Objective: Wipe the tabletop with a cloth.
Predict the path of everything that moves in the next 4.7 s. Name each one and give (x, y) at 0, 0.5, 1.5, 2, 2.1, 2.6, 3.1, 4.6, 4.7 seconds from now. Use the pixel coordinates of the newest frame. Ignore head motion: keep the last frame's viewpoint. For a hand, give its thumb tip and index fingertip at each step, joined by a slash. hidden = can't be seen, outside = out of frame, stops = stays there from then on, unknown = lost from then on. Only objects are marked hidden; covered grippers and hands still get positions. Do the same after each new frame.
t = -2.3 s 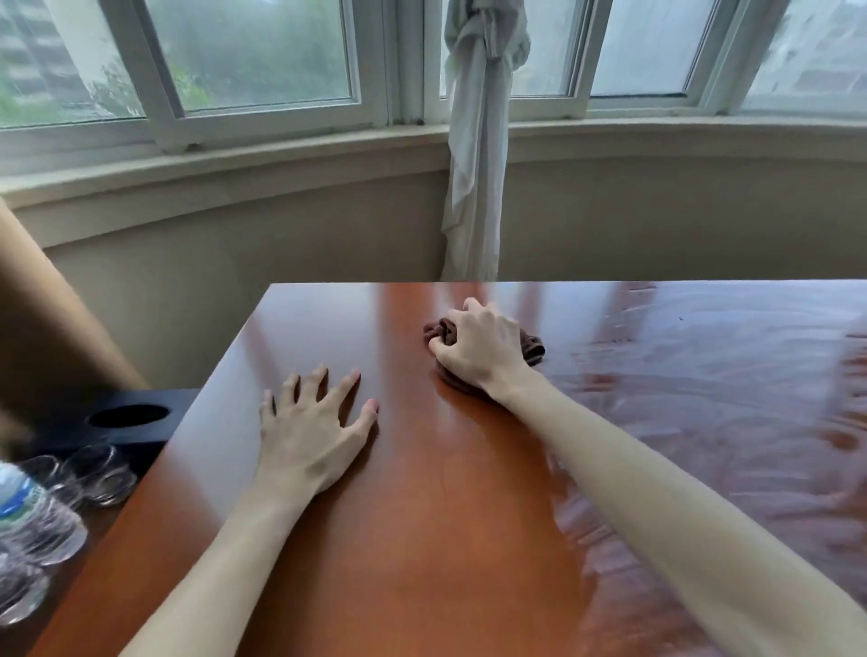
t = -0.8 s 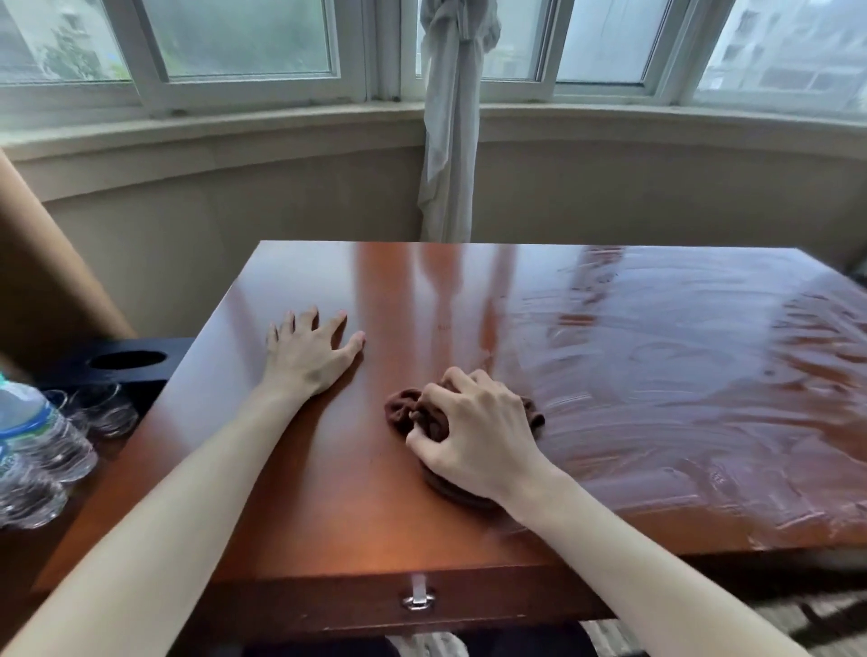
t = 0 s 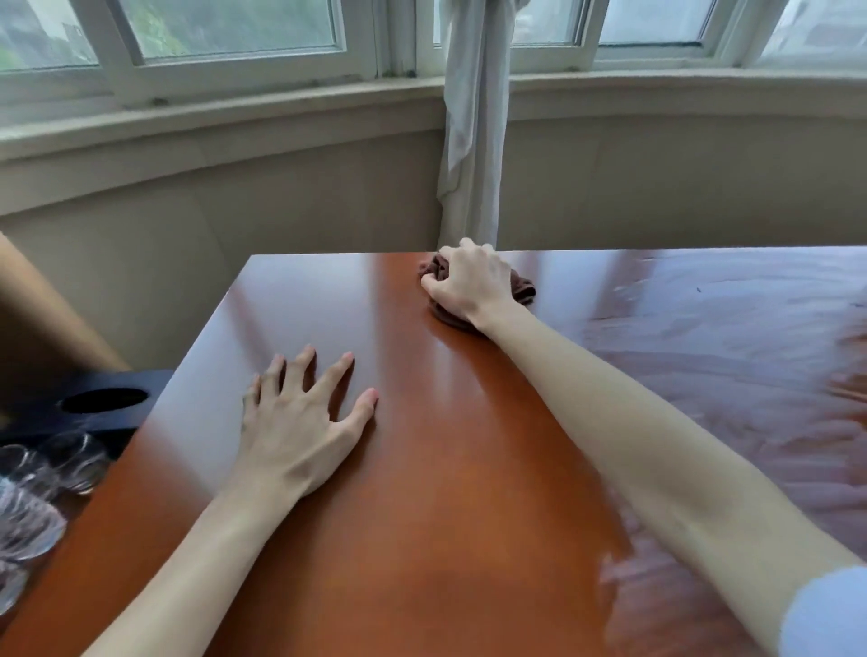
brown cloth: (475, 290) (500, 486) (464, 461) (474, 269) (473, 256) (512, 560) (493, 269) (492, 302) (503, 364)
left hand: (370, 393)/(348, 351) (369, 400)/(348, 362) (367, 399)/(349, 361) (366, 392)/(349, 350) (363, 390)/(347, 348) (364, 396)/(348, 362) (366, 389)/(350, 354) (386, 417)/(367, 370) (388, 421)/(370, 375)
right hand: (431, 277)/(447, 279) (437, 477)/(452, 449) (402, 460)/(422, 440) (430, 255)/(446, 259) (432, 244)/(444, 248) (454, 567)/(474, 533) (449, 256)/(463, 261) (446, 284)/(464, 290) (451, 342)/(472, 346)

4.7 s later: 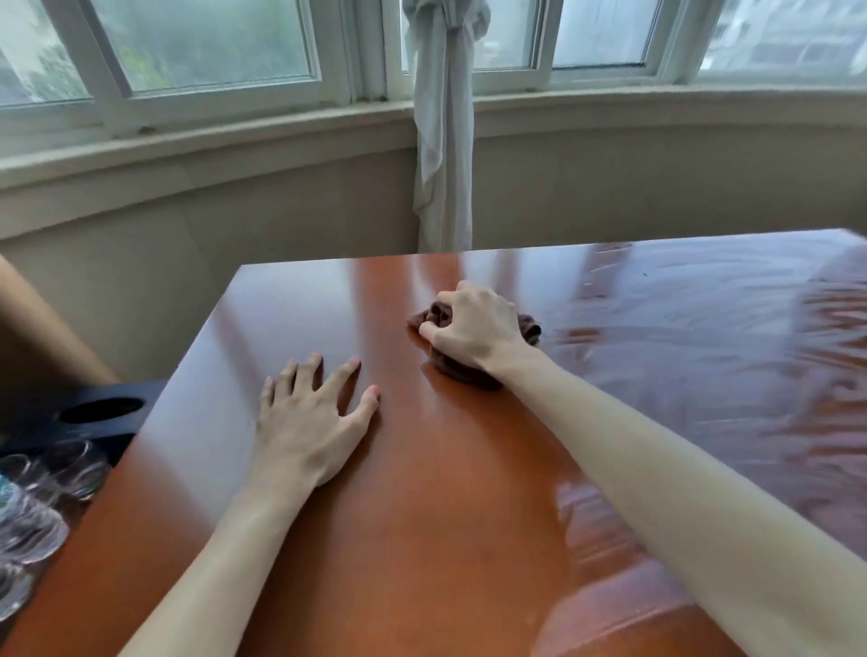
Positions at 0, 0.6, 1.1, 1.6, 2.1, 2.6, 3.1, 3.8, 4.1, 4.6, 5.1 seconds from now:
brown cloth: (473, 340) (472, 320) (473, 329) (485, 412) (461, 262) (506, 492) (463, 261) (492, 433) (466, 279) (487, 380) (477, 321)
right hand: (426, 323)/(445, 327) (427, 304)/(443, 306) (427, 322)/(448, 322) (421, 401)/(450, 398) (421, 252)/(435, 256) (441, 483)/(472, 469) (420, 249)/(436, 253) (437, 421)/(460, 411) (422, 265)/(437, 268) (439, 374)/(456, 369) (431, 307)/(445, 306)

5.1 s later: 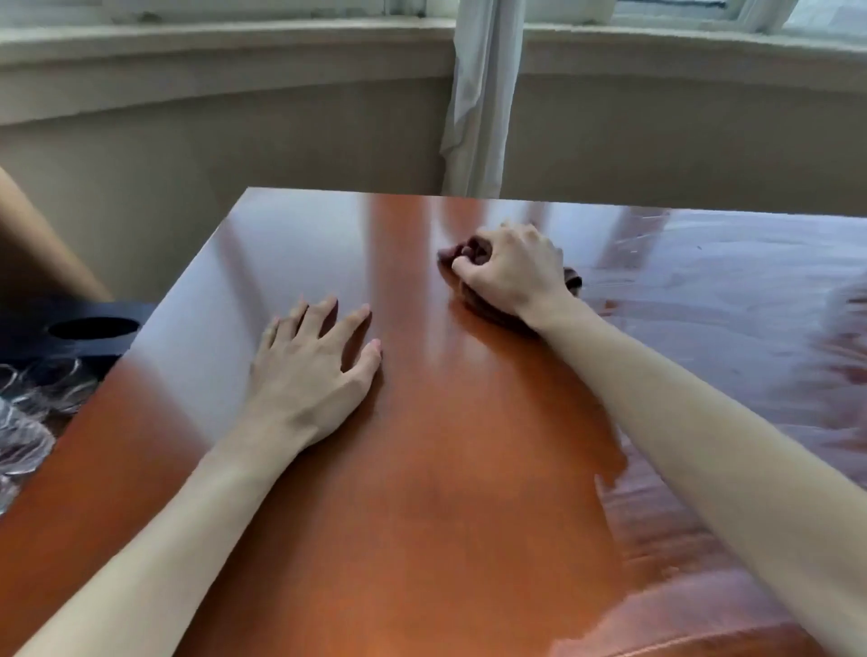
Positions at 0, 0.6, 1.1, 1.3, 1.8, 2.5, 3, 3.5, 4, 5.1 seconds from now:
brown cloth: (508, 280) (518, 393) (507, 268) (492, 202) (551, 506) (631, 552) (586, 544) outside (384, 605) (313, 334)
left hand: (373, 343)/(366, 305) (373, 346)/(365, 308) (373, 343)/(366, 309) (374, 344)/(367, 306) (385, 402)/(365, 348) outside/(366, 557) outside/(361, 548) outside/(298, 577) outside/(284, 548) (198, 379)/(211, 337)
right hand: (459, 258)/(473, 259) (458, 370)/(482, 369) (453, 243)/(471, 248) (449, 184)/(465, 194) (462, 486)/(493, 469) (538, 510)/(564, 489) (484, 498)/(513, 482) outside (309, 617)/(340, 557) (241, 320)/(277, 324)

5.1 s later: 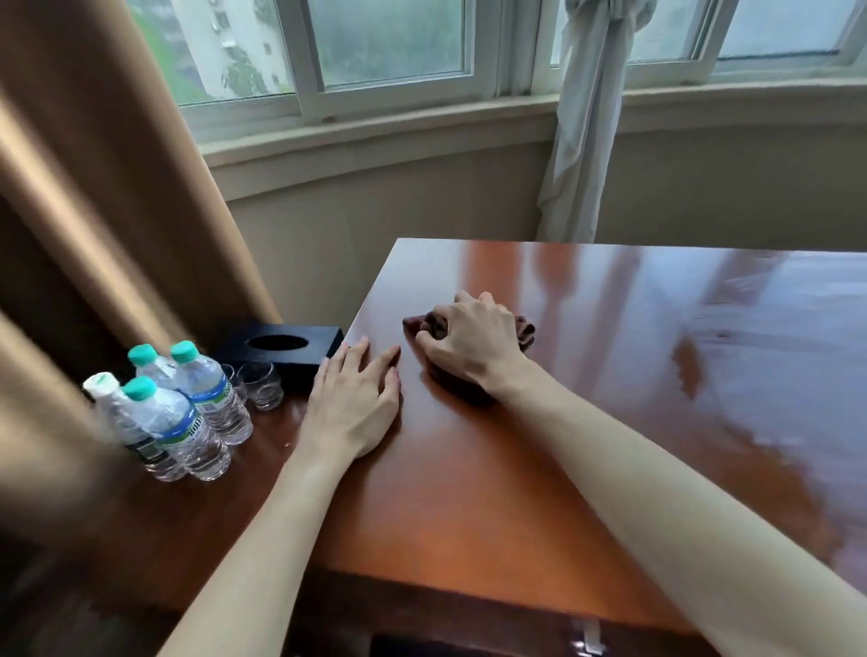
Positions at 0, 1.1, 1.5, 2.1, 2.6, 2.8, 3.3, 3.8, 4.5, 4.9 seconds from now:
brown cloth: (469, 344) (491, 320) (672, 461) (638, 247) (695, 423) (665, 323) (654, 293) (664, 307) (695, 388) (661, 309)
left hand: (393, 371)/(396, 343) (409, 367)/(395, 343) (552, 357)/(541, 333) (562, 312)/(546, 289) (557, 319)/(544, 296) (556, 318)/(544, 296) (561, 314)/(544, 293) (561, 317)/(543, 295) (586, 328)/(564, 292) (611, 347)/(579, 314)
right hand: (422, 331)/(441, 336) (454, 308)/(468, 309) (621, 437)/(633, 427) (603, 233)/(613, 240) (640, 397)/(658, 397) (619, 303)/(629, 296) (617, 274)/(626, 277) (622, 290)/(635, 289) (651, 377)/(660, 367) (624, 299)/(640, 299)

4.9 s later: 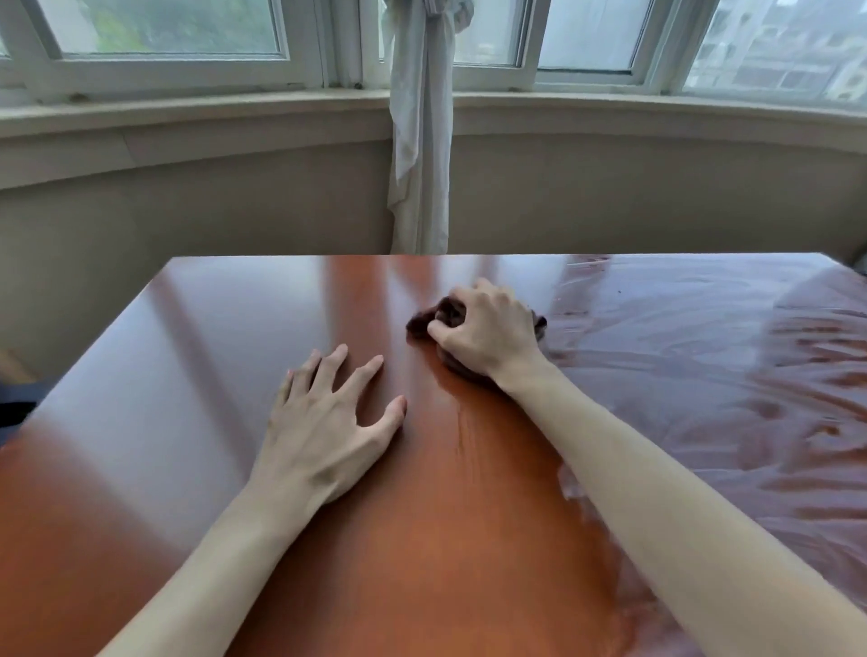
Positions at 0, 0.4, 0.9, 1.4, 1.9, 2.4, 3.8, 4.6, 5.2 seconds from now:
brown cloth: (474, 333) (465, 279) (507, 536) (469, 264) (504, 523) (467, 270) (472, 278) (478, 309) (504, 421)
right hand: (433, 325)/(454, 322) (432, 271)/(445, 268) (461, 533)/(480, 498) (435, 252)/(447, 253) (463, 516)/(482, 485) (430, 260)/(442, 256) (438, 268)/(452, 265) (439, 299)/(459, 296) (452, 414)/(482, 403)

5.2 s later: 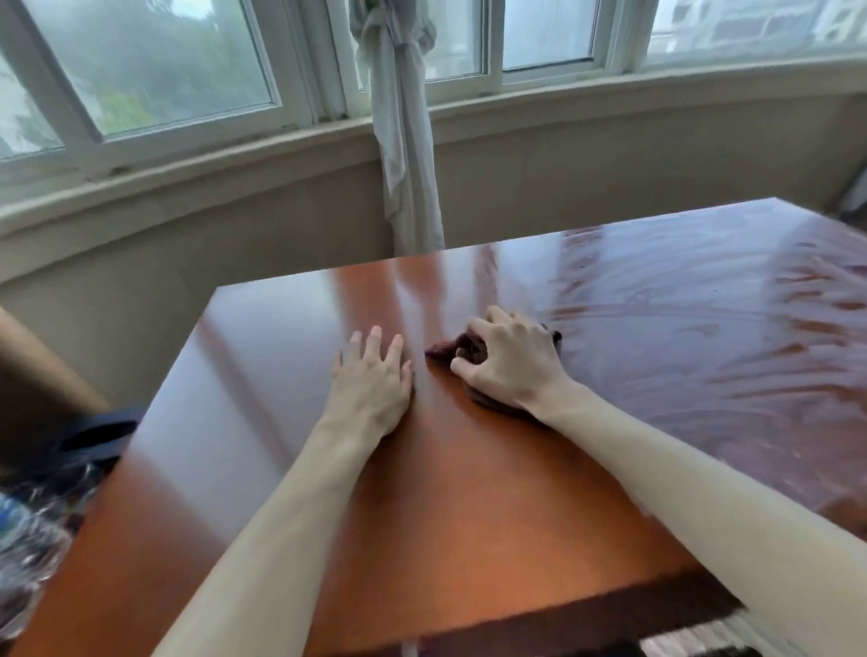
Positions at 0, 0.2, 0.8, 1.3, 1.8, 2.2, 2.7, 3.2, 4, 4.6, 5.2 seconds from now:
brown cloth: (493, 363) (569, 529) (538, 492) (449, 562) (485, 491) (564, 449) (576, 513) (537, 418) (486, 276) (489, 294) (485, 302)
left hand: (407, 363)/(394, 338) (479, 448)/(460, 396) outside/(450, 496) outside/(375, 501) outside/(369, 492) (442, 526)/(417, 456) (442, 528)/(419, 456) (434, 370)/(419, 353) (421, 303)/(404, 284) stops
right hand: (453, 362)/(476, 354) (529, 543)/(545, 515) (484, 486)/(510, 464) (373, 599)/(397, 551) (428, 480)/(448, 453) (519, 432)/(536, 431) (533, 516)/(545, 491) (498, 393)/(497, 373) (454, 264)/(466, 269) (461, 288)/(476, 288) (459, 295)/(472, 298)

